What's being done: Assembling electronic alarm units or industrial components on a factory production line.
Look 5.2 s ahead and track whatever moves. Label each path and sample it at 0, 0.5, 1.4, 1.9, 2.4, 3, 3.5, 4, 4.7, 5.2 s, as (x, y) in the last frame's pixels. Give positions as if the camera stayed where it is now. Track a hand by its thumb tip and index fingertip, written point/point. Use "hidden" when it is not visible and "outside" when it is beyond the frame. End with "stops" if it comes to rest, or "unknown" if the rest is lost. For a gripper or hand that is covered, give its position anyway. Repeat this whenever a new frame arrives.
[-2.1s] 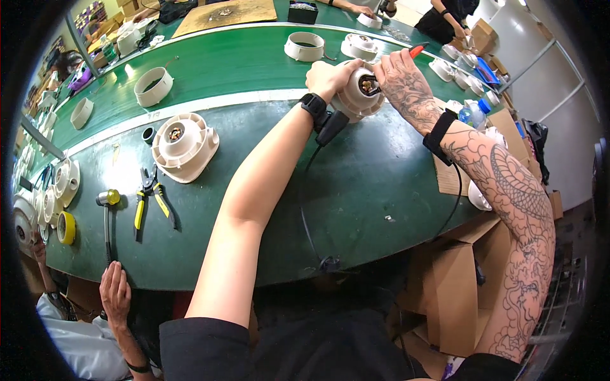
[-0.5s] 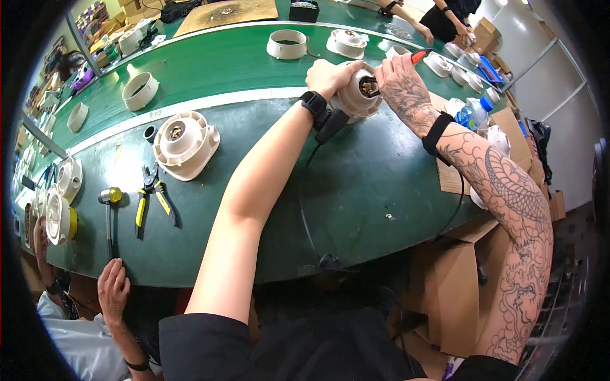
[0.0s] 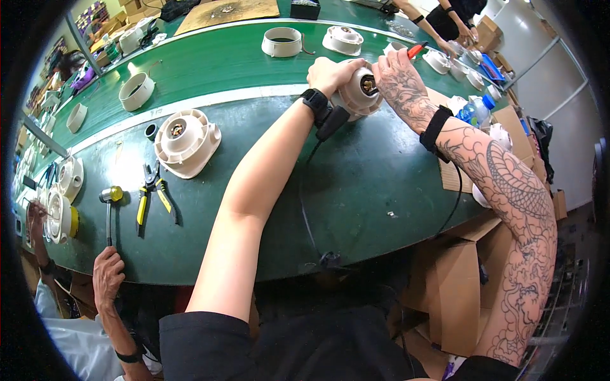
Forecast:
orange-handled pliers: (394, 69) (393, 70) (400, 72) (401, 83) (382, 110) (385, 116) (393, 113) (398, 119) (393, 116) (393, 114)
white round alarm housing: (360, 90) (359, 90) (361, 86) (355, 75) (374, 51) (322, 46) (222, 111) stops
white round alarm housing: (342, 40) (342, 40) (342, 40) (342, 40) (342, 40) (342, 40) (342, 40) (342, 40) (323, 27) (363, 37)
left hand: (365, 62)/(336, 74) (366, 63)/(336, 74) (366, 61)/(340, 73) (362, 56)/(336, 61) (392, 62)/(366, 35) (314, 21)/(300, 34) (292, 60)/(292, 54) (270, 107)/(267, 96) (303, 44)/(293, 26) (309, 41)/(298, 40)
right hand: (389, 73)/(387, 66) (385, 76)/(386, 68) (389, 75)/(392, 65) (388, 92)/(390, 88) (374, 104)/(364, 103) (372, 117)/(376, 105) (382, 130)/(378, 118) (391, 115)/(388, 116) (376, 121)/(378, 122) (375, 129)/(379, 130)

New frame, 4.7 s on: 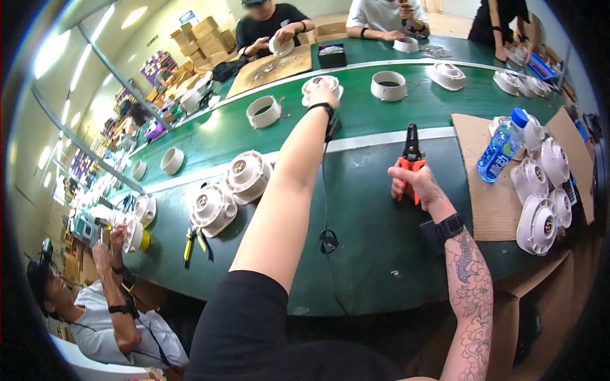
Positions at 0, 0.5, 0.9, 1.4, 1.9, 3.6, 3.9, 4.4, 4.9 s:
orange-handled pliers: (411, 162) (409, 161) (401, 160) (407, 172) (386, 188) (387, 190) (394, 189) (392, 192) (391, 202)
white round alarm housing: (322, 90) (346, 92) (359, 149) (374, 148) (363, 144) (372, 138) (360, 130) (288, 133) (277, 143)
small metal connector with wire: hidden hidden (361, 136) (382, 151) (371, 148) (387, 160) (394, 164) (377, 163) (318, 136)
left hand: (336, 98)/(324, 81) (336, 96)/(329, 95) (337, 126)/(333, 112) (360, 131)/(345, 113) (350, 128)/(335, 111) (361, 140)/(351, 114) (347, 129)/(341, 112) (325, 133)/(314, 116) (333, 140)/(316, 121)
right hand: (391, 171)/(397, 171) (388, 180)/(396, 179) (393, 181)/(404, 168) (405, 182)/(421, 163) (380, 215)/(407, 184) (383, 194)/(392, 192) (388, 190)/(396, 203) (383, 189)/(390, 201) (383, 193)/(386, 207)

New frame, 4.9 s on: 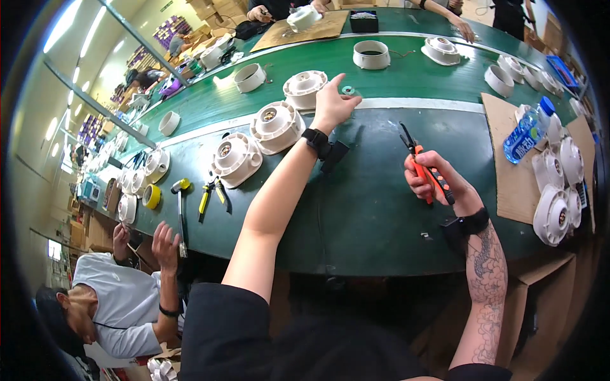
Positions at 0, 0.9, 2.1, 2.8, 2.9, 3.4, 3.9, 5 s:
orange-handled pliers: (422, 166) (413, 163) (419, 161) (404, 169) (403, 170) (409, 169) (416, 166) (408, 172)
white round alarm housing: (277, 127) (375, 150) (397, 100) (398, 105) (395, 108) (379, 102) (395, 104) (389, 115)
small metal connector with wire: (349, 91) (344, 75) (344, 75) (344, 75) (344, 75) hidden hidden hidden
left hand: (362, 99)/(344, 79) (362, 176)/(347, 110) (377, 105)/(362, 77) (391, 110)/(381, 82) (388, 109)/(380, 82) (369, 91)/(355, 74) (383, 106)/(366, 79) (389, 108)/(377, 87)
right hand: (416, 154)/(417, 170) (405, 153)/(409, 168) (423, 145)/(413, 171) (395, 163)/(393, 171) (394, 164)/(396, 177) (410, 156)/(403, 184) (422, 147)/(407, 181) (404, 154)/(401, 181)

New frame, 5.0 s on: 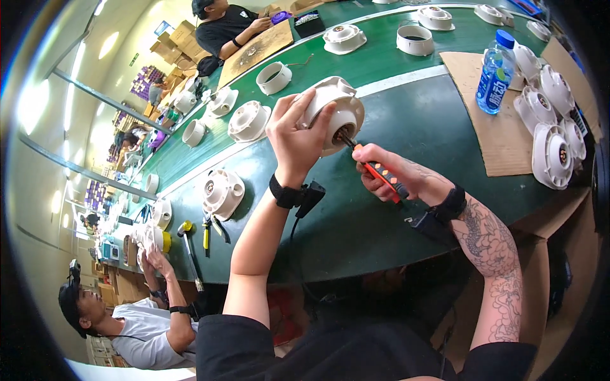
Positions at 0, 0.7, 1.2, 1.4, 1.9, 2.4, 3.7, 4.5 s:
orange-handled pliers: (369, 163) (371, 162) (369, 162) (375, 148) (397, 124) (385, 123) (383, 144) (380, 144)
white round alarm housing: (329, 114) (322, 105) (233, 191) stops
white round alarm housing: (344, 39) (344, 39) (344, 39) (344, 39) (344, 39) (329, 28) (157, 149) (295, 104)
left hand: (332, 107)/(313, 91) (319, 100)/(298, 84) (263, 146)/(262, 130) (335, 163)/(339, 149) (357, 61)/(345, 54) (325, 66)/(311, 58) (339, 86)/(329, 85) (347, 95)/(314, 82)
right hand: (356, 147)/(367, 173) (361, 151)/(375, 173) (358, 153)/(371, 172) (365, 133)/(373, 157) (388, 118)/(395, 129) (375, 117)/(382, 125) (383, 133)/(385, 153) (380, 132)/(379, 154)

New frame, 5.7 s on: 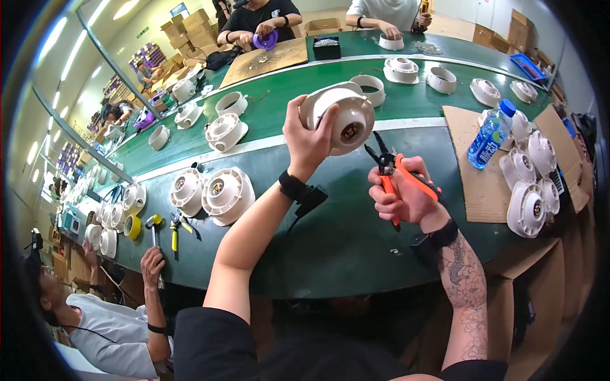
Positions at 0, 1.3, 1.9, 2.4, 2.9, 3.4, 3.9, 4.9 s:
orange-handled pliers: (392, 171) (376, 185) (390, 172) (390, 172) (390, 171) (391, 166) (423, 150) (418, 150)
white round alarm housing: (339, 118) (358, 127) (315, 145) (298, 154) (256, 175) stops
white round alarm housing: (400, 70) (400, 70) (400, 70) (400, 70) (400, 70) (400, 70) (400, 70) (414, 96)
left hand: (340, 109)/(313, 96) (364, 131)/(335, 108) (309, 121)/(301, 133) (320, 155)/(304, 118) (310, 155)/(311, 120) (342, 155)/(337, 138) (394, 98)/(392, 96) (376, 84)/(367, 89)
right hand: (400, 158)/(382, 182) (368, 177)/(368, 183) (394, 157)/(384, 178) (391, 154)/(383, 174) (391, 149)/(384, 171) (402, 145)/(384, 167) (429, 135)/(415, 141) (417, 136)/(406, 143)

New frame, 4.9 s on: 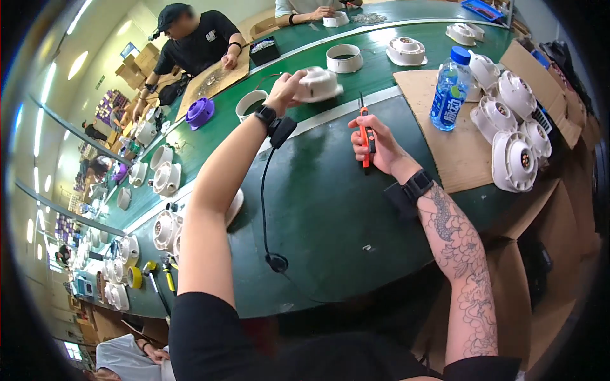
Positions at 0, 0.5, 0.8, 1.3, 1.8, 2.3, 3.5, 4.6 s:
orange-handled pliers: (365, 131) (328, 161) (336, 159) (334, 169) (338, 164) (335, 170) (348, 160) (365, 153)
white round alarm housing: (315, 85) (285, 145) (272, 145) (273, 162) (263, 154) (276, 159) (266, 153) (226, 179)
left hand: (307, 74)/(302, 81) (268, 127)/(270, 119) (273, 116)/(259, 110) (291, 129)/(267, 108) (272, 123)/(254, 117) (292, 130)/(266, 116) (270, 122)/(275, 125) (274, 117)/(275, 119)
right hand: (359, 118)/(351, 128) (311, 156)/(313, 156) (332, 176)/(348, 146) (329, 183)/(346, 155) (329, 164)/(333, 162) (326, 155)/(327, 180) (357, 149)/(347, 142) (359, 183)/(363, 170)

